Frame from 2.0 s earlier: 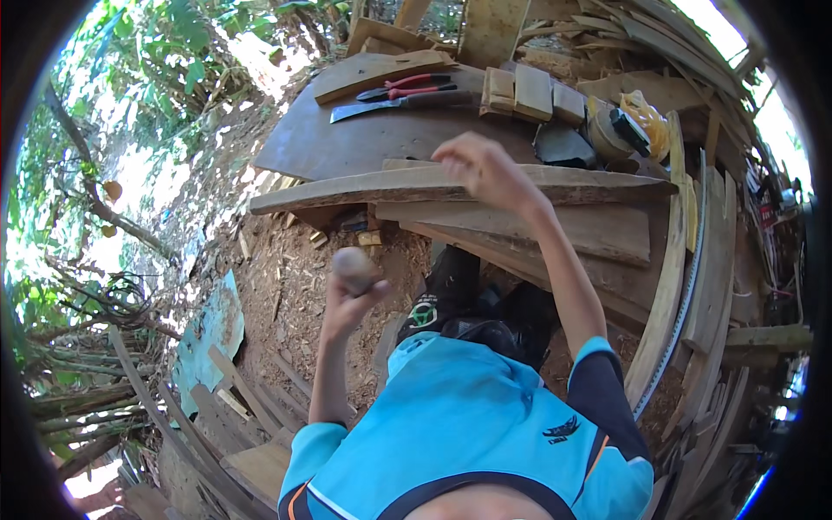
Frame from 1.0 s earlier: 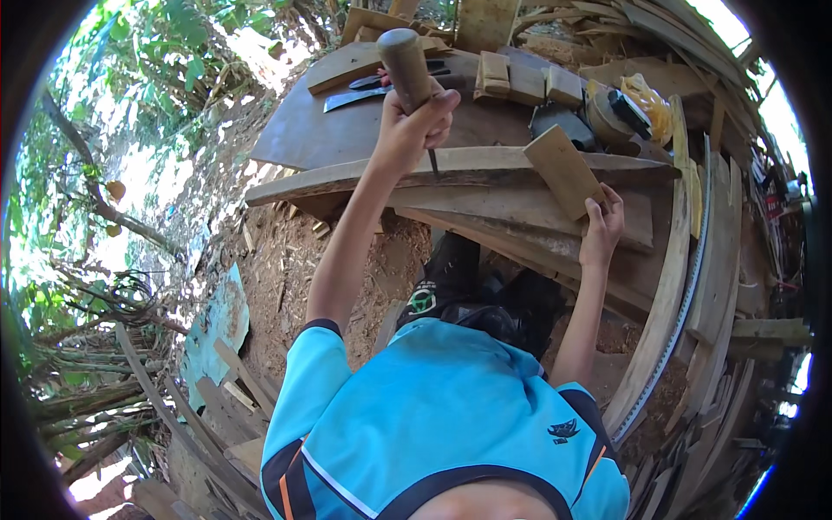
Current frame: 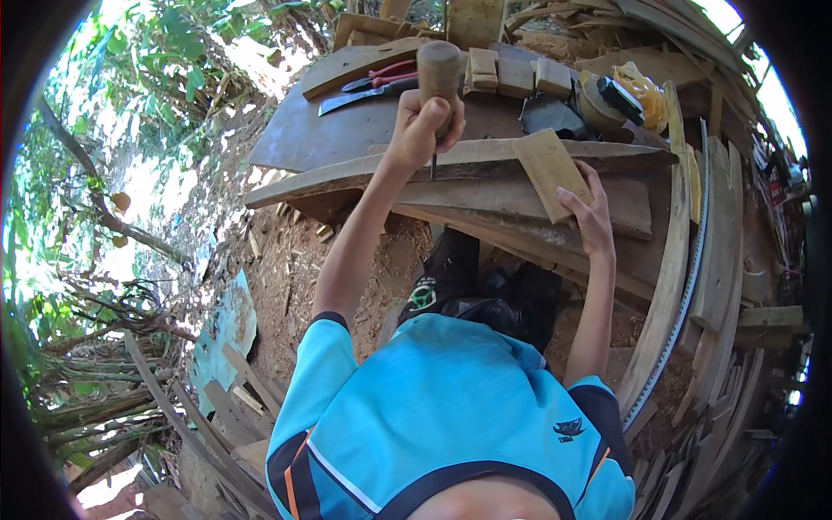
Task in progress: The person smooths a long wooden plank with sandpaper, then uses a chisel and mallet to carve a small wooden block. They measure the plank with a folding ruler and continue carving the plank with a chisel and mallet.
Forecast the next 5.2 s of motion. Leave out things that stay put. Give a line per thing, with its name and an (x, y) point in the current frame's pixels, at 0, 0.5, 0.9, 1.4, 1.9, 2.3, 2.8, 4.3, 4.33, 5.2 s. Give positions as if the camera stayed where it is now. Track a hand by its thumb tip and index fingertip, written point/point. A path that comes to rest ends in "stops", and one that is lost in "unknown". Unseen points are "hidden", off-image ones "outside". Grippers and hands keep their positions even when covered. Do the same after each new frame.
narrow chisel with light wooden handle: (438, 88) (446, 94) (447, 94) (457, 86) (362, 97) (380, 94) (391, 94) (428, 86) (418, 85) (455, 31)
rectangular wooden block: (551, 173) (566, 79) (537, 43) (633, 4) (532, 149) (540, 157) (540, 156) hidden hidden (563, 149)
left hand: (435, 97)/(455, 128) (461, 104)/(466, 132) (451, 109)/(461, 133) (456, 100)/(461, 130) (331, 87)/(388, 114) (353, 99)/(405, 123) (367, 105)/(413, 127) (405, 91)/(433, 125) (403, 89)/(432, 125) (465, 30)/(469, 59)
right hand: (559, 190)/(574, 161) (608, 124)/(616, 62) (576, 39)/outside unknown

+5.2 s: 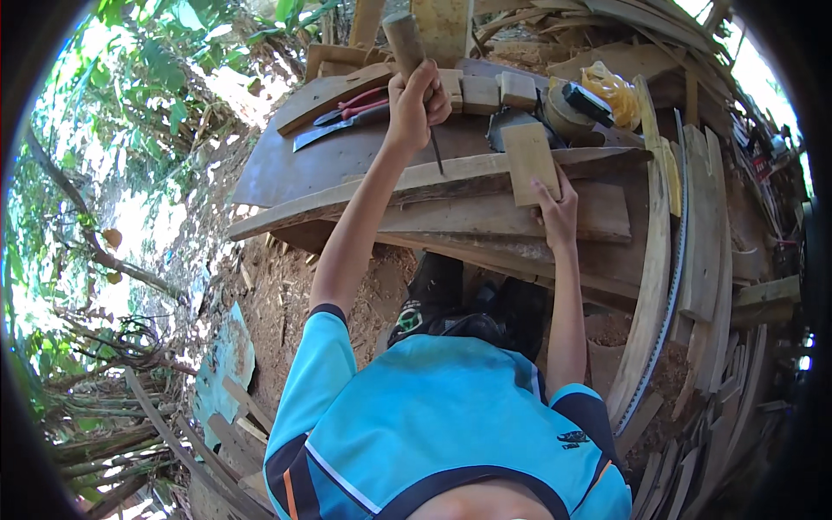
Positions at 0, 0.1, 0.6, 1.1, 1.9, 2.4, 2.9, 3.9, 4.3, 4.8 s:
narrow chisel with light wooden handle: (411, 60) (414, 61) (445, 71) (452, 70) (333, 133) (364, 132) (391, 133) (504, 252) (499, 251) (416, 198)
rectangular wooden block: (530, 162) (526, 165) (608, 12) (589, 139) (556, 241) (548, 245) (548, 246) (637, 442) (554, 353) (674, 404)
left hand: (420, 58)/(428, 86) (437, 65)/(432, 90) (471, 87)/(460, 90) (474, 90)/(461, 95) (348, 117)/(334, 110) (399, 116)/(373, 110) (436, 128)/(410, 117) (512, 256)/(504, 240) (504, 249)/(496, 240) (450, 191)/(443, 183)
right hand: (534, 178)/(541, 162) (529, 178)/(535, 162) outside outside (553, 254)/(552, 245) (545, 259)/(548, 253) (544, 261)/(547, 252) (557, 393)/(593, 360) (538, 375)/(572, 354) (637, 413)/(658, 376)

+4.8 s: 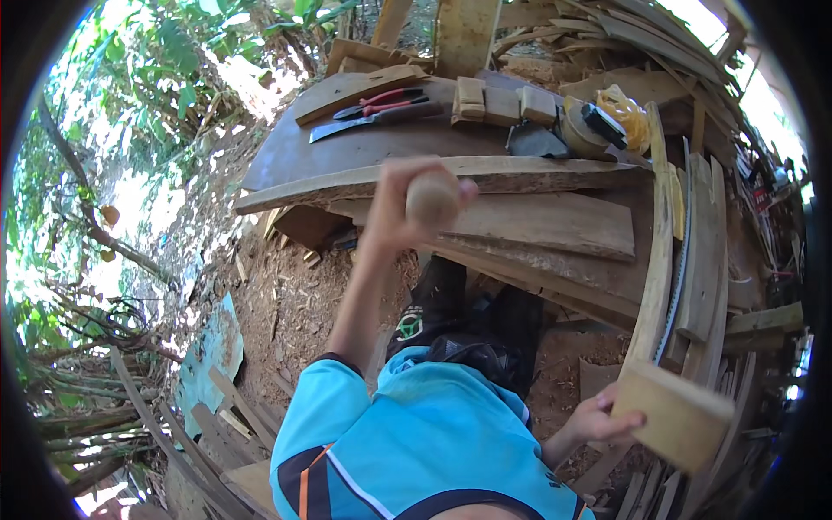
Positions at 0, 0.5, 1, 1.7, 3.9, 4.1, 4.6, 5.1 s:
narrow chisel with light wooden handle: (433, 200) (466, 178) (464, 198) (398, 87) (475, 157) stops
rectangular wooden block: (672, 415) (638, 324) (626, 303) (577, 189) stops
wide chisel with dark wooden handle: (374, 118) (374, 118) (374, 118) (374, 118) (388, 74) (395, 80) (372, 109) (373, 108)
long curved wooden plank: (465, 173) (481, 172) (487, 200) (469, 198) stops
left hand: (469, 195)/(463, 187) (464, 189)/(474, 157) (466, 213)/(480, 179) (405, 91)/(436, 94) (425, 89)/(402, 67) (426, 79)/(398, 58) (400, 93)/(374, 81) (402, 91)/(387, 86)
right hand: (637, 422)/(657, 388) (623, 340)/(630, 329) (610, 321)/(616, 312) (595, 200)/(598, 181) stops

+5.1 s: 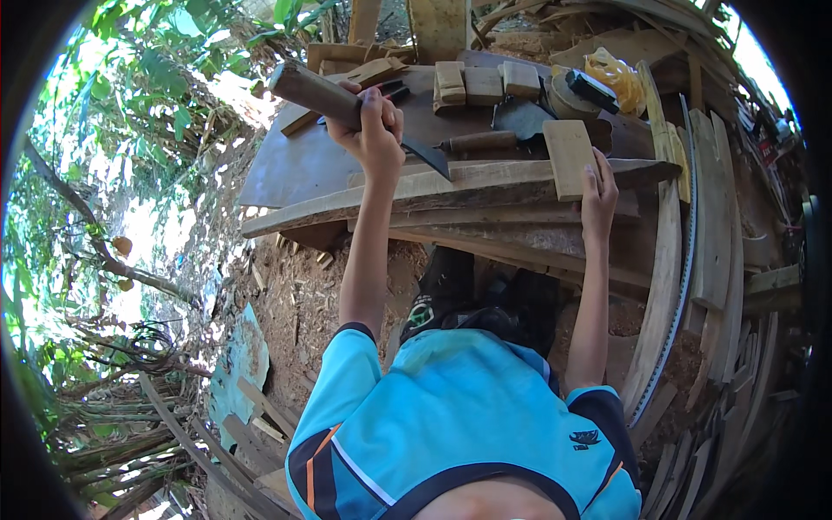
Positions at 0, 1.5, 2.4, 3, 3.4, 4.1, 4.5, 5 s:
rectangular wooden block: (569, 159) outside (503, 95) (524, 119) (523, 119) (522, 121) (525, 123) hidden
wide chisel with dark wooden handle: (348, 110) (392, 81) (384, 81) (330, 131) (341, 121) (448, 60) (469, 69) (467, 65)
left hand: (373, 89)/(356, 87) (418, 74)/(402, 69) (406, 82)/(389, 81) (347, 113)/(335, 111) (365, 103)/(351, 102) (472, 70)/(455, 66) (487, 83)/(466, 77) (482, 79)/(461, 75)
right hand: (588, 167)/(590, 150) outside outside (542, 123)/(544, 104) (539, 122)/(543, 103) (537, 125)/(539, 102) (537, 125)/(540, 101) outside

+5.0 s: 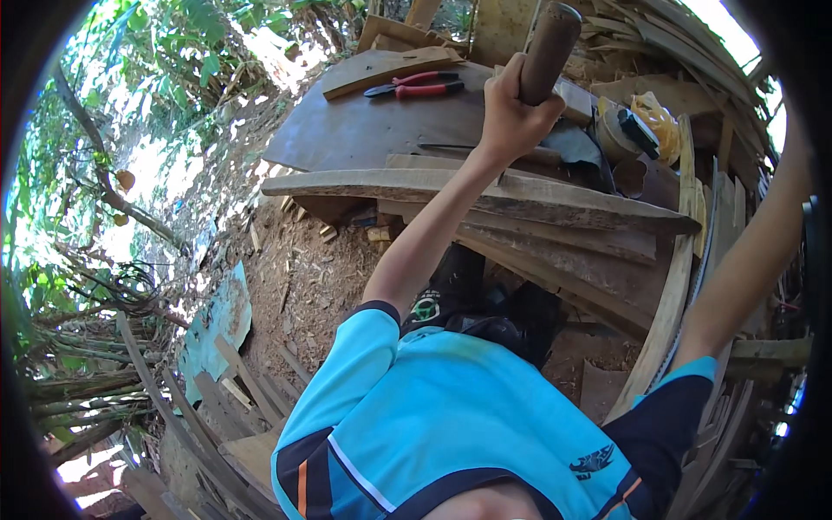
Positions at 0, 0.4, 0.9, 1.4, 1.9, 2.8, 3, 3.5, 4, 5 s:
narrow chisel with light wooden handle: (525, 155) (525, 155) (525, 155) (525, 155) (525, 155) (433, 55) (434, 88) (467, 77) (489, 79) (527, 88)
wide chisel with dark wooden handle: (539, 78) (522, 73) (563, 88) (482, 47) (445, 109) (394, 135) stops
left hand: (547, 94)/(528, 85) (537, 88)/(522, 78) (573, 116)/(557, 98) (512, 75)/(494, 61) (463, 121)/(458, 102) (465, 66)/(454, 53) (468, 83)/(463, 77) (495, 79)/(490, 82) (518, 89)/(505, 96) (548, 105)/(533, 108)
right hand: (650, 28)/outside (554, 14)/outside (568, 6)/outside (608, 159)/(611, 140) (603, 162)/(610, 143) (600, 157)/(607, 140) (599, 157)/(605, 140) (598, 157)/(604, 140) (593, 155)/(599, 139) outside

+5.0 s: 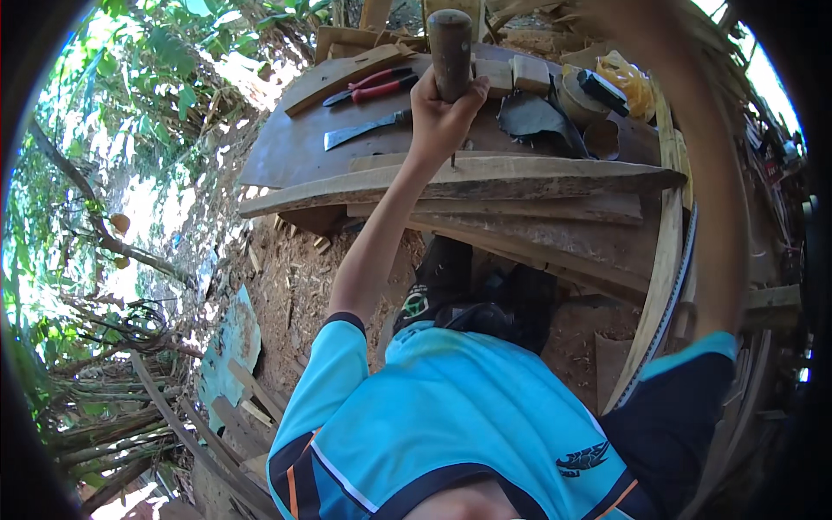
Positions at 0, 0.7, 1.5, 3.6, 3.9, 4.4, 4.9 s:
narrow chisel with light wooden handle: (451, 70) (382, 58) (390, 81) (452, 80) (439, 100) (488, 288) (487, 243)
rectangular wooden block: hidden (508, 115) (502, 116) outside (561, 30) (521, 109) (524, 107)
left hand: (482, 82)/(468, 89) (407, 47)/(401, 60) (431, 79)/(421, 89) (467, 92)/(453, 95) (469, 111)/(450, 116) (501, 263)/(498, 263) (481, 199)/(480, 195)
right hand: outside (531, 116)/(532, 101) (517, 115)/(522, 103) (507, 3)/outside (574, 59)/(575, 50) (538, 116)/(538, 111) (537, 114)/(538, 111)

